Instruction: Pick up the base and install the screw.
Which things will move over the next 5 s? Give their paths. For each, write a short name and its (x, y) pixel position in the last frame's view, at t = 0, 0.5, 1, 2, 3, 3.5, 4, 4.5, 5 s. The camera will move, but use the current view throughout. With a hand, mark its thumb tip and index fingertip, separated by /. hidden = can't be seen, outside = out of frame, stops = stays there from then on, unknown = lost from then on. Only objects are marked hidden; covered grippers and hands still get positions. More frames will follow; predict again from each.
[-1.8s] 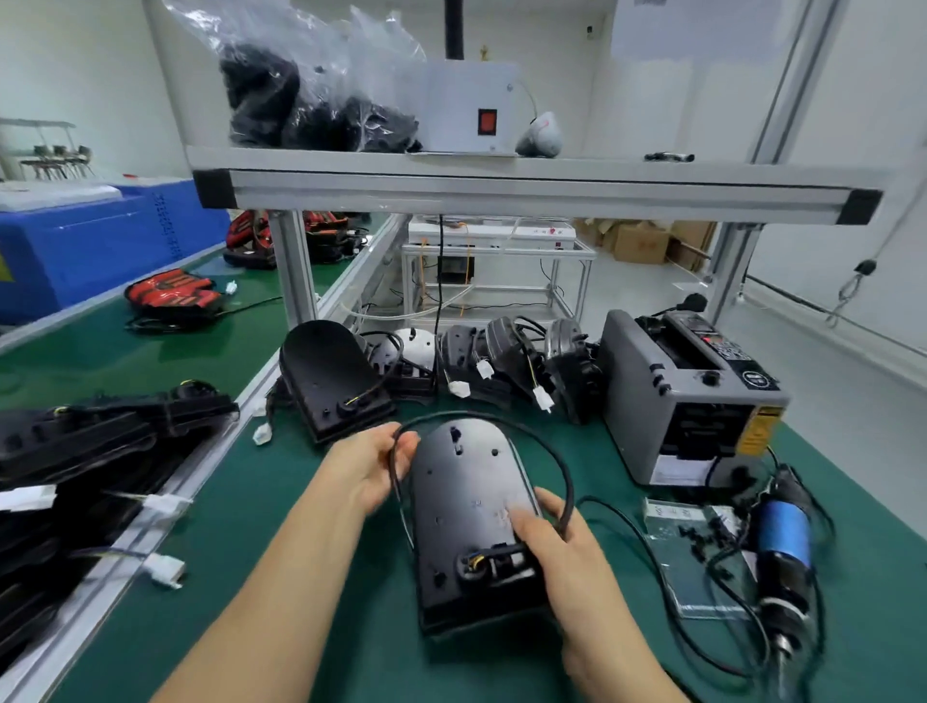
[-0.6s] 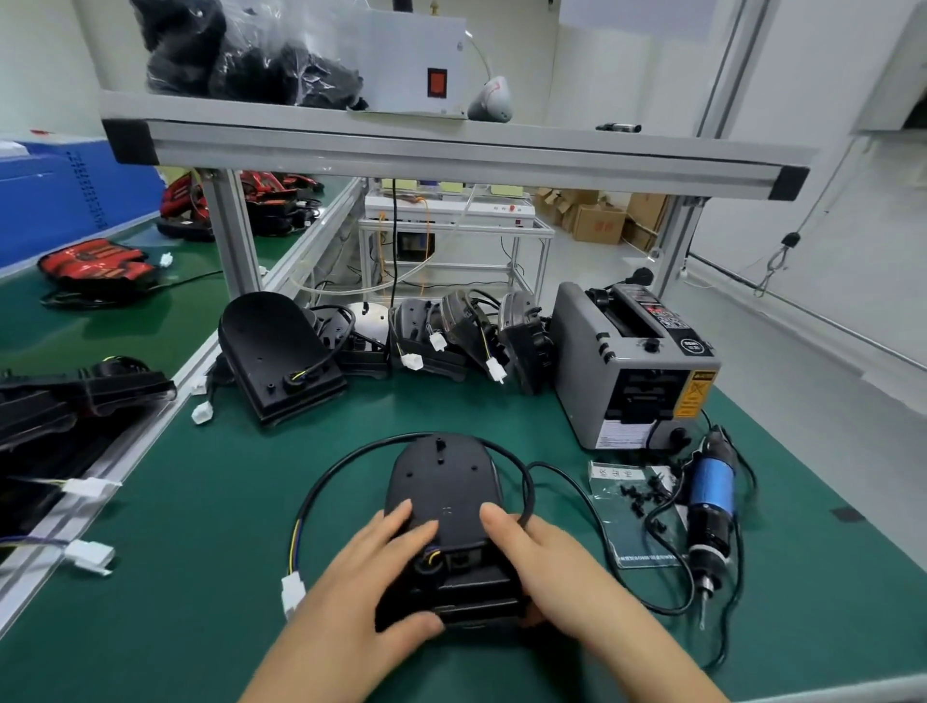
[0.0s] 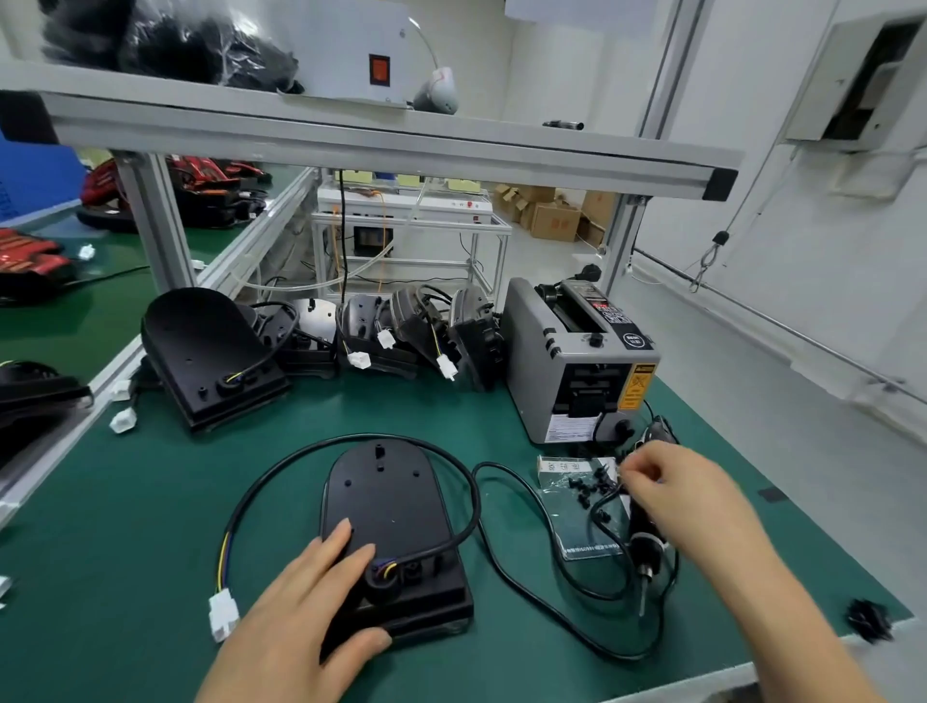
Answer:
small black cable clip: hidden hidden hidden (449, 478) (441, 561) (413, 559) (411, 547) (414, 550) hidden
left hand: (399, 645)/(384, 539) (393, 657)/(374, 525) (392, 637)/(378, 537) (448, 486)/(467, 458) (389, 569)/(390, 547) (400, 578)/(403, 578) (403, 566)/(402, 578) (420, 567)/(416, 576) (421, 562)/(419, 563)
right hand: (629, 471)/(621, 483) (620, 462)/(604, 461) (592, 456)/(593, 452) (454, 489)/(452, 478) (426, 578)/(430, 579) (402, 574)/(415, 575) (408, 559)/(419, 548) (413, 531)/(422, 546) (578, 462)/(569, 476)

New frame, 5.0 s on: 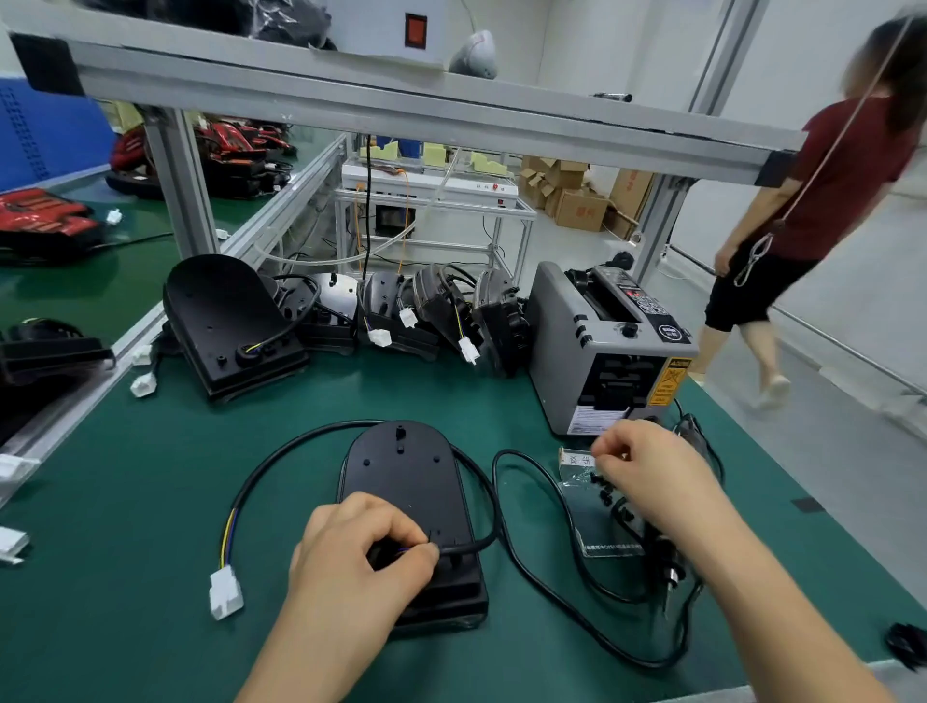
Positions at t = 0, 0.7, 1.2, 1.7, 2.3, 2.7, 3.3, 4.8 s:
small black cable clip: hidden hidden (438, 538) (431, 547) (432, 562) (432, 562) (431, 565) hidden
left hand: (437, 549)/(436, 550) (439, 548)/(440, 538) (440, 549)/(432, 556) (436, 559)/(430, 559) (409, 568)/(421, 573) (413, 566)/(423, 572) (409, 568)/(420, 575) (435, 567)/(428, 576)
right hand: (604, 457)/(594, 470) (593, 455)/(596, 462) (446, 544)/(457, 558) (425, 532)/(447, 542) (435, 547)/(447, 554) (424, 548)/(444, 546) (417, 550)/(433, 550) (415, 537)/(426, 538)

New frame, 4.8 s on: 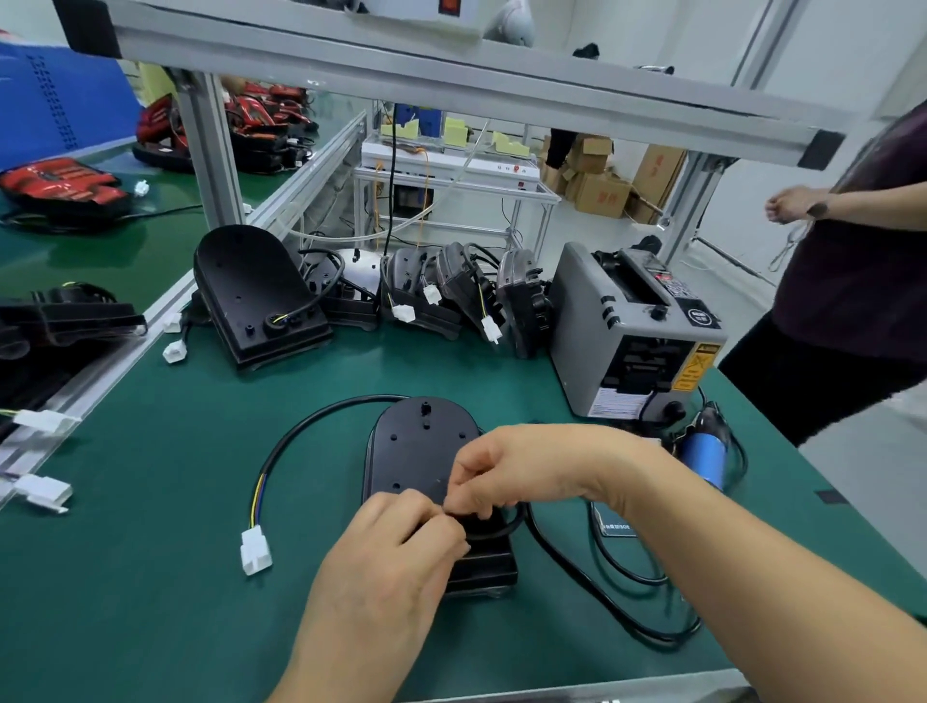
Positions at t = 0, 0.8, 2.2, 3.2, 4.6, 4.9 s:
blue and black electric screwdriver: (701, 471) (699, 483) (699, 443) (598, 336) (499, 313) (495, 319)
right hand: (440, 505)/(450, 508) (690, 442)/(711, 472) (686, 378)/(687, 390) (608, 267)/(589, 270) (461, 289)/(477, 269) (467, 291)/(466, 264)

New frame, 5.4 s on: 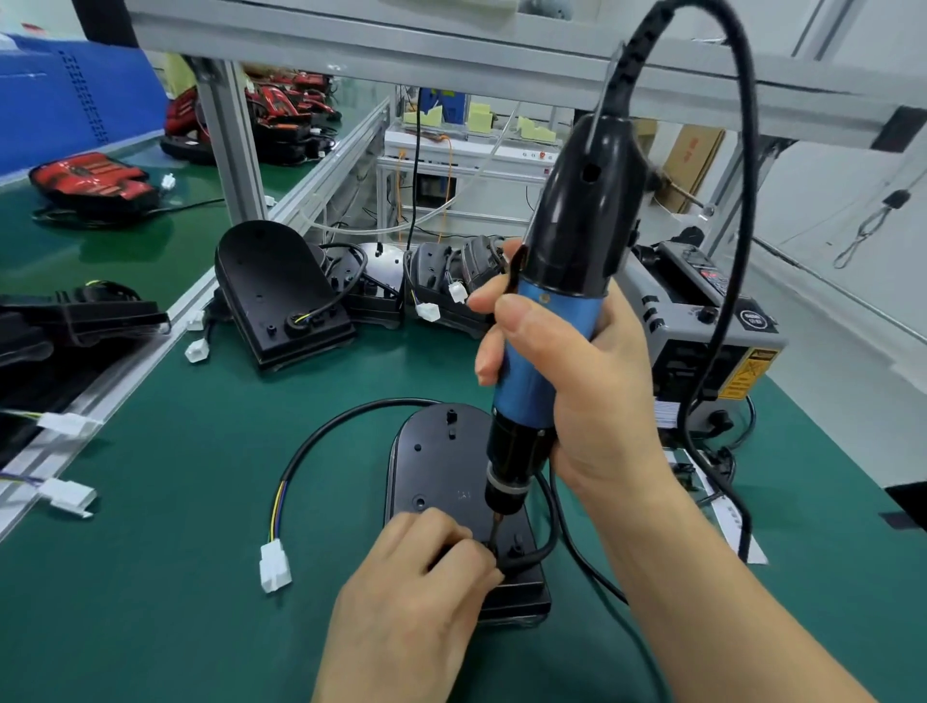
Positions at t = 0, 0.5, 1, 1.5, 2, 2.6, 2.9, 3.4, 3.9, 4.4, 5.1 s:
blue and black electric screwdriver: (547, 342) (813, 439) (775, 493) (756, 499) stops
small piece of black tape: hidden hidden hidden hidden hidden hidden hidden hidden hidden (611, 411) (458, 473)
left hand: (498, 562)/(484, 571) (499, 561)/(486, 573) (511, 564)/(496, 573) (502, 567)/(487, 575) (509, 559)/(494, 573) (502, 571)/(493, 580) (502, 570)/(491, 577) (503, 571)/(491, 580) (507, 557)/(489, 577) (500, 551)/(496, 571) (457, 479)/(452, 498)
right hand: (494, 309)/(499, 276) (822, 337)/(788, 365) (767, 427)/(752, 457) (750, 433)/(757, 479) (760, 438)/(792, 465) (709, 378)/(700, 382) (699, 363)/(703, 379) (698, 369)/(708, 380) (698, 369)/(713, 378) (613, 410)/(617, 413) (459, 472)/(468, 480)

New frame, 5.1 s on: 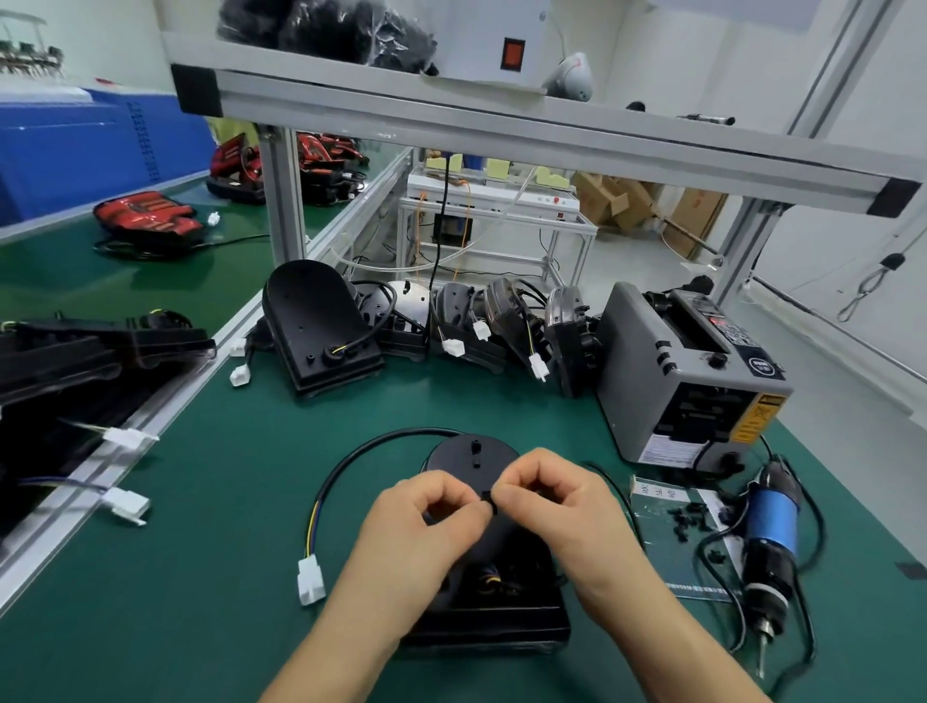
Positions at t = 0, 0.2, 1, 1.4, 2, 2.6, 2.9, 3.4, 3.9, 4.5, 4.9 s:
small piece of black tape: (487, 497) (477, 501) (450, 522) stops
left hand: (484, 504)/(480, 521) (473, 511)/(470, 532) (421, 513)/(433, 465) (421, 515)/(433, 469) (419, 513)/(432, 467) (394, 568)/(439, 547) (407, 551)/(435, 554) (397, 550)/(438, 526) (387, 555)/(431, 522) (384, 558)/(431, 521) (379, 558)/(431, 522)
right hand: (488, 496)/(497, 503) (484, 497)/(492, 510) (446, 511)/(448, 524) (447, 511)/(452, 530) (448, 509)/(455, 531) (447, 509)/(460, 525) (446, 508)/(464, 521) (449, 501)/(455, 516) (449, 500)/(450, 517) (451, 498)/(452, 519) (442, 505)/(449, 514)

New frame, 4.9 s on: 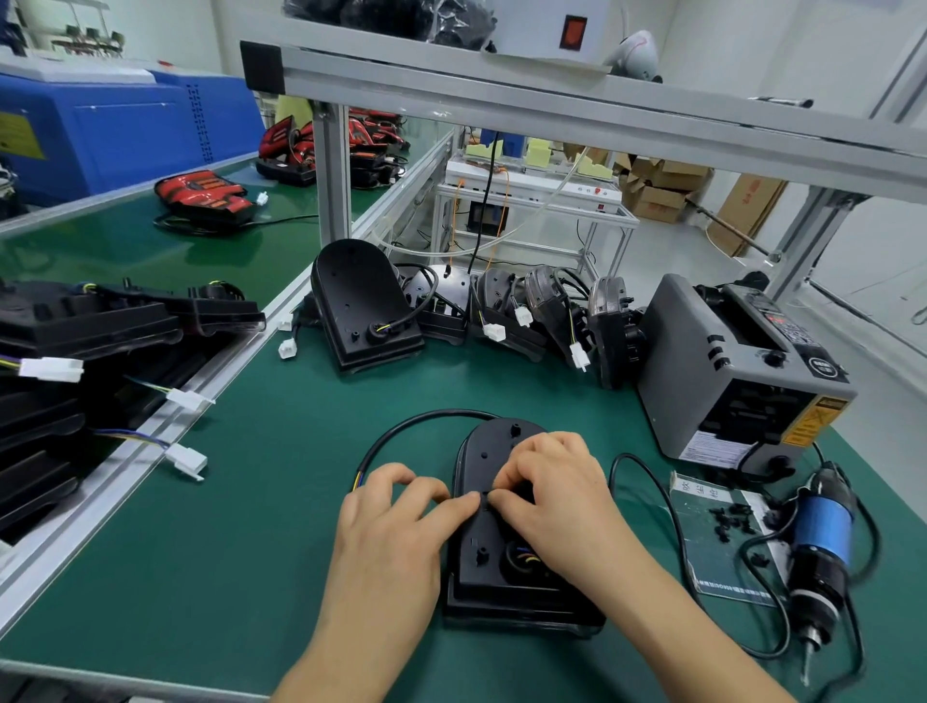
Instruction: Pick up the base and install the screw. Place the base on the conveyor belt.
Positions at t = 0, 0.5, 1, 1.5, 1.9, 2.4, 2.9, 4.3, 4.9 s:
black plastic base with cable: (519, 525) (518, 524) (519, 524) (519, 525) (518, 523) (518, 522) (519, 523) (318, 323) hidden
small piece of black tape: (484, 500) (488, 504) (485, 503) (487, 504) (486, 504) (486, 504) (486, 504) (280, 329) hidden
left hand: (420, 530)/(472, 499) (420, 541)/(472, 502) (420, 541)/(473, 502) (416, 547)/(476, 512) (429, 533)/(480, 496) (428, 483)/(455, 440) (401, 517)/(388, 538) (274, 361)/(236, 319) unknown
right hand: (482, 484)/(488, 494) (500, 491)/(504, 513) (491, 481)/(493, 501) (489, 480)/(495, 501) (530, 480)/(503, 472) (558, 490)/(542, 473) (575, 524)/(585, 515) (452, 393)/(449, 354) unknown

